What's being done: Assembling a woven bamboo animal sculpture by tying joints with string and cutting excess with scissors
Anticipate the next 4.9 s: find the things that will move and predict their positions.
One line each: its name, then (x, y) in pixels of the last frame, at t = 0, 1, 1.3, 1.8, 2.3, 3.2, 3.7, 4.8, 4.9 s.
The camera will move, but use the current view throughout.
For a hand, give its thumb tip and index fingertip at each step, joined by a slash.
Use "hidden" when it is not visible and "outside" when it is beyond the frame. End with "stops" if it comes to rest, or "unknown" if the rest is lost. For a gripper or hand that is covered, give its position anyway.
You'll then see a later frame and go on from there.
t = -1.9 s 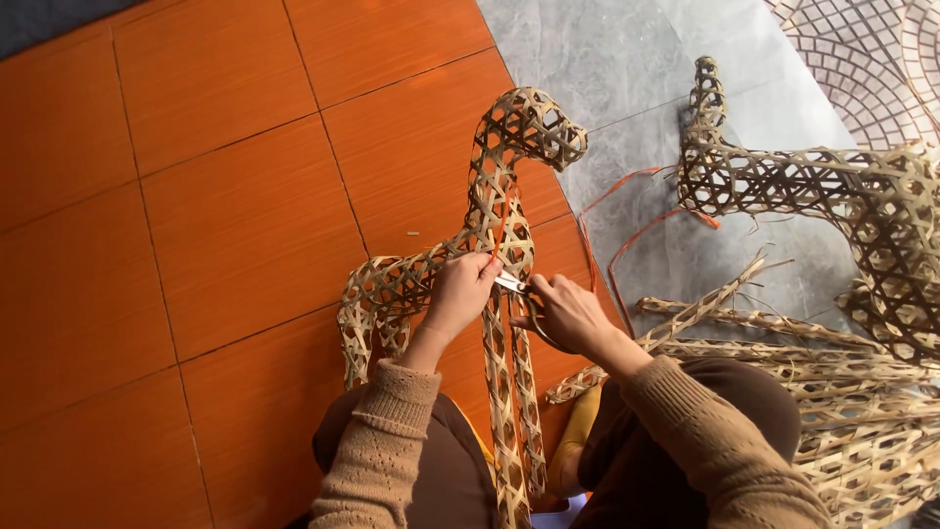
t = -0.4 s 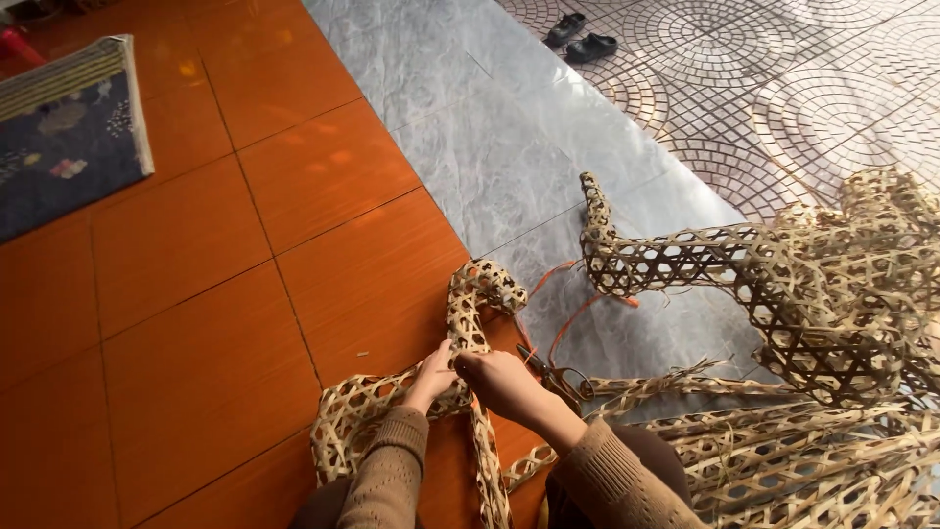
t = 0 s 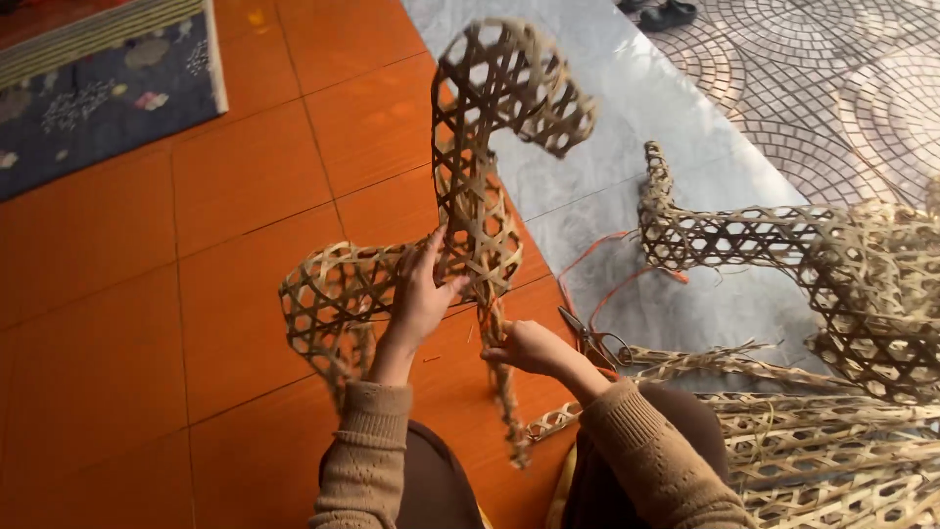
woven bamboo horse frame: (467, 253) (406, 275) (402, 272) (382, 276) (391, 284) (442, 291) (446, 287) (435, 300) (436, 302)
orange plastic string: (488, 312) hidden hidden (408, 340) (410, 348) (470, 348) (471, 341) (431, 285) (434, 331)
left hand: (463, 276)/(442, 219) (414, 282)/(405, 280) (397, 277)/(414, 279) (398, 284)/(415, 285) (404, 284)/(425, 291) (421, 270)/(415, 253) (428, 261)/(431, 263) (454, 272)/(453, 275) (455, 272)/(453, 274)
right hand: (480, 353)/(500, 336) (444, 343)/(457, 339) (438, 350)/(453, 342) (447, 323)/(437, 319) (401, 282)/(403, 288) (451, 246)/(447, 266) (451, 251)/(446, 268) (436, 295)/(419, 289) (456, 266)/(426, 252)

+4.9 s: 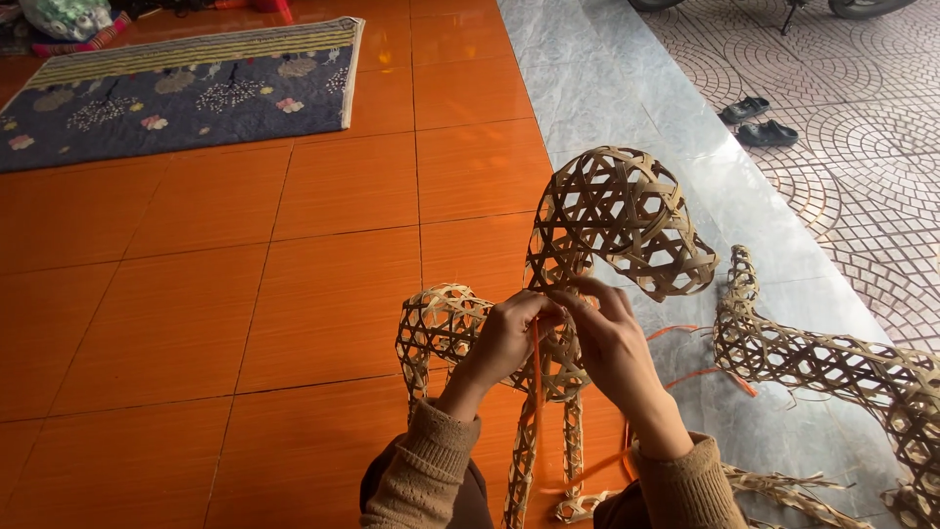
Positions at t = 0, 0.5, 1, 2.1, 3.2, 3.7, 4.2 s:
orange plastic string: (538, 367) (531, 353) (544, 364) (518, 358) (666, 303) stops
left hand: (567, 319)/(565, 319) (560, 329)/(553, 328) (546, 310)/(555, 311) (559, 321)/(562, 332) (558, 327)/(563, 325) (556, 316)/(565, 304) (549, 316)/(555, 284)
right hand: (577, 313)/(555, 293) (561, 326)/(572, 327) (566, 314)/(562, 309) (556, 334)/(556, 329) (590, 326)/(585, 275) (565, 328)/(558, 324) (569, 330)/(553, 326)

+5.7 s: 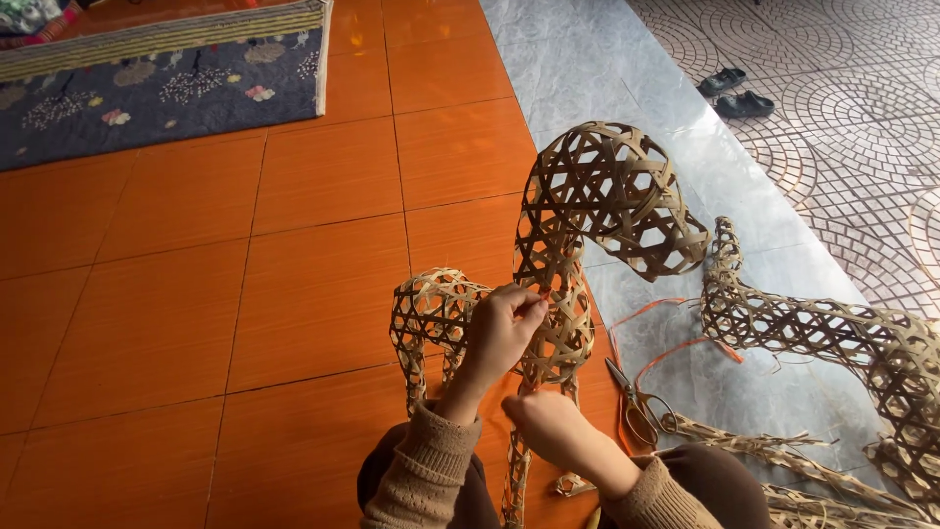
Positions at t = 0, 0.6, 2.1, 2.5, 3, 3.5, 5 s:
woven bamboo horse frame: (540, 306) (504, 267) (519, 265) (509, 261) (506, 261) (504, 265) (522, 267)
yellow-handled scissors: (633, 398) (633, 398) (637, 376) (632, 384) (694, 333) (566, 358) (585, 423)
orange plastic string: (540, 345) (489, 435) (516, 369) (507, 377) (493, 406) (504, 280) (488, 361)
left hand: (546, 305)/(545, 308) (505, 286)/(502, 289) (504, 287)/(502, 290) (509, 285)/(508, 290) (514, 288)/(515, 291) (499, 283)/(503, 293) (528, 330)/(524, 332)
right hand: (522, 415)/(526, 420) (542, 442)/(550, 444) (639, 417)/(642, 404) (645, 409)/(650, 400) (668, 316)/(682, 316) (573, 366)/(545, 358) (492, 367)/(491, 320)

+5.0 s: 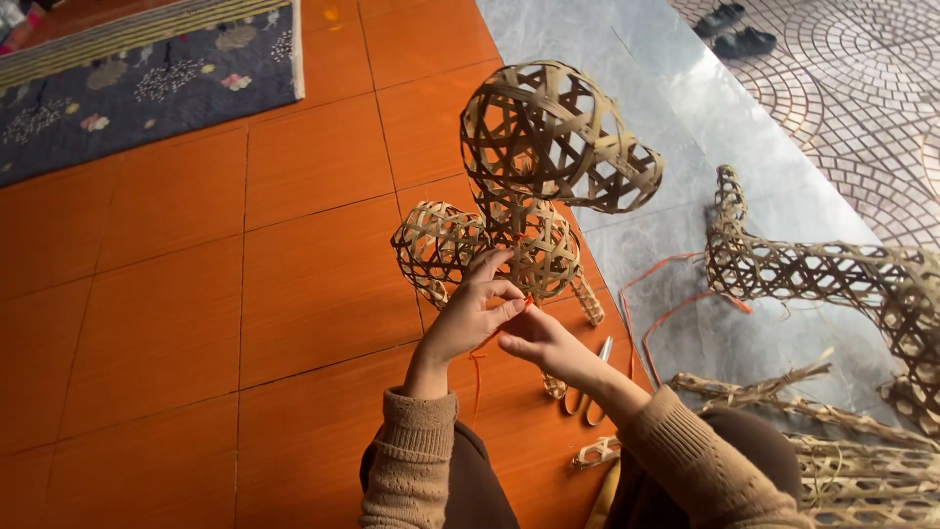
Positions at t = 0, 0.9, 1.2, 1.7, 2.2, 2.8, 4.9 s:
woven bamboo horse frame: (514, 240) (521, 235) (518, 234) (519, 239) (516, 239) (511, 244) (545, 281)
orange plastic string: (488, 338) (522, 254) (519, 255) (515, 337) (512, 341) (516, 321) (607, 264)
left hand: (525, 303)/(521, 306) (502, 263)/(512, 250) (497, 264)/(512, 256) (513, 280)/(515, 271) (506, 276)/(514, 292) (503, 321)/(507, 321) (537, 277)/(538, 274)
right hand: (492, 344)/(488, 296) (554, 268)/(552, 266) (523, 265)/(518, 267) (531, 266)/(519, 272) (530, 273)/(520, 277) (530, 265)/(526, 260) (704, 479)/(666, 407)

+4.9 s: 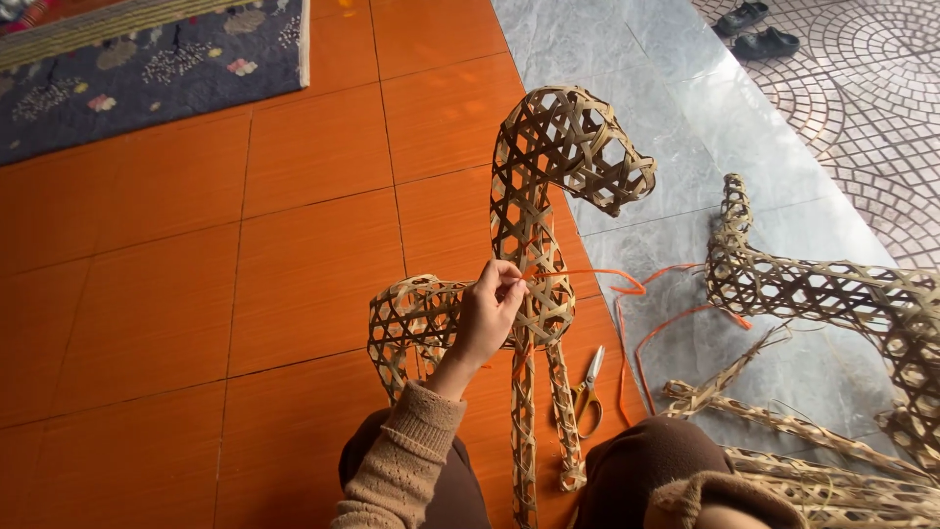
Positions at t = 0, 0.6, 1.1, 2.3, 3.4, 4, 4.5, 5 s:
orange plastic string: (590, 273) (535, 313) (484, 324) (503, 338) (525, 362) (569, 305) (530, 288) (522, 289)
left hand: (518, 284)/(519, 280) (528, 294)/(535, 294) (532, 303)/(531, 307) (507, 290)/(507, 297) (512, 302)/(524, 294) (521, 301)/(526, 303) (523, 286)/(530, 284) (517, 290)/(521, 258)
right hand: outside/(595, 447) (545, 323)/(551, 329) (534, 295)/(521, 292) (538, 297)/(537, 291) (550, 309)/(530, 298) (534, 289)/(523, 290) (531, 299)/(525, 297) (532, 302)/(531, 304)

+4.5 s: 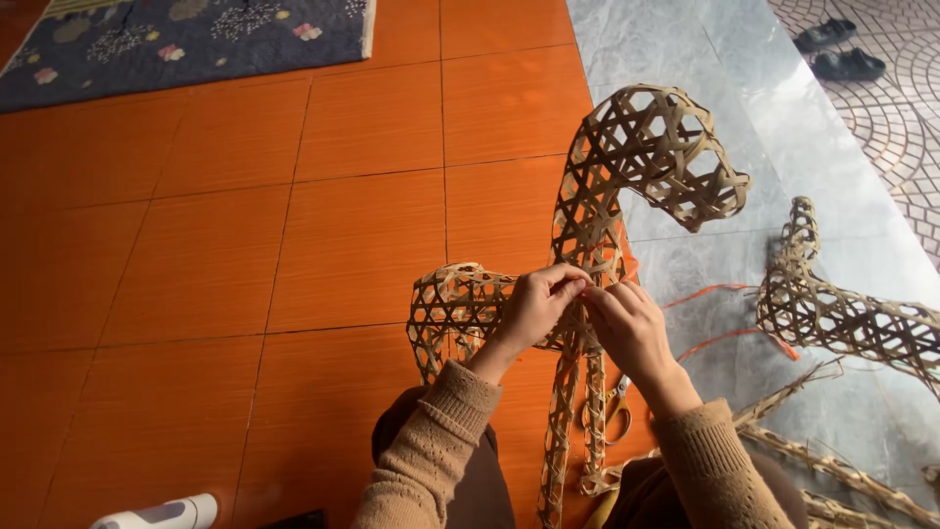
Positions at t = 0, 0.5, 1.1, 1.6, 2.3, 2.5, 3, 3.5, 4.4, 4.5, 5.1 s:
woven bamboo horse frame: (577, 288) (580, 284) (579, 289) (579, 288) (563, 250) (579, 243) (579, 244) (585, 236) stops
yellow-handled scissors: (613, 404) (613, 404) (613, 404) (613, 404) (613, 404) (613, 404) (623, 410) (606, 358) (569, 432) (579, 416) (579, 416)
orange plastic string: (590, 287) (581, 286) (581, 293) (680, 343) (554, 357) (551, 354) (531, 381) (506, 366) (550, 292) (556, 297) (546, 331)
left hand: (584, 283)/(591, 283) (574, 286)/(585, 254) (567, 294)/(576, 293) (574, 307)/(576, 312) (559, 272)/(562, 288) (550, 272)/(545, 284) (553, 277)/(547, 284) (553, 274)/(549, 284) (557, 296)/(554, 292) (563, 307)/(559, 297) (565, 314)/(559, 304)
right hand: (590, 298)/(585, 294) (589, 301)/(589, 302) (581, 286)/(576, 288) (613, 278)/(619, 274) (539, 404)/(542, 370) (567, 428)/(571, 424) (615, 409)/(607, 407) (598, 368)/(588, 373) (552, 430)/(552, 417) (539, 395)/(534, 366) (555, 319)/(563, 296)

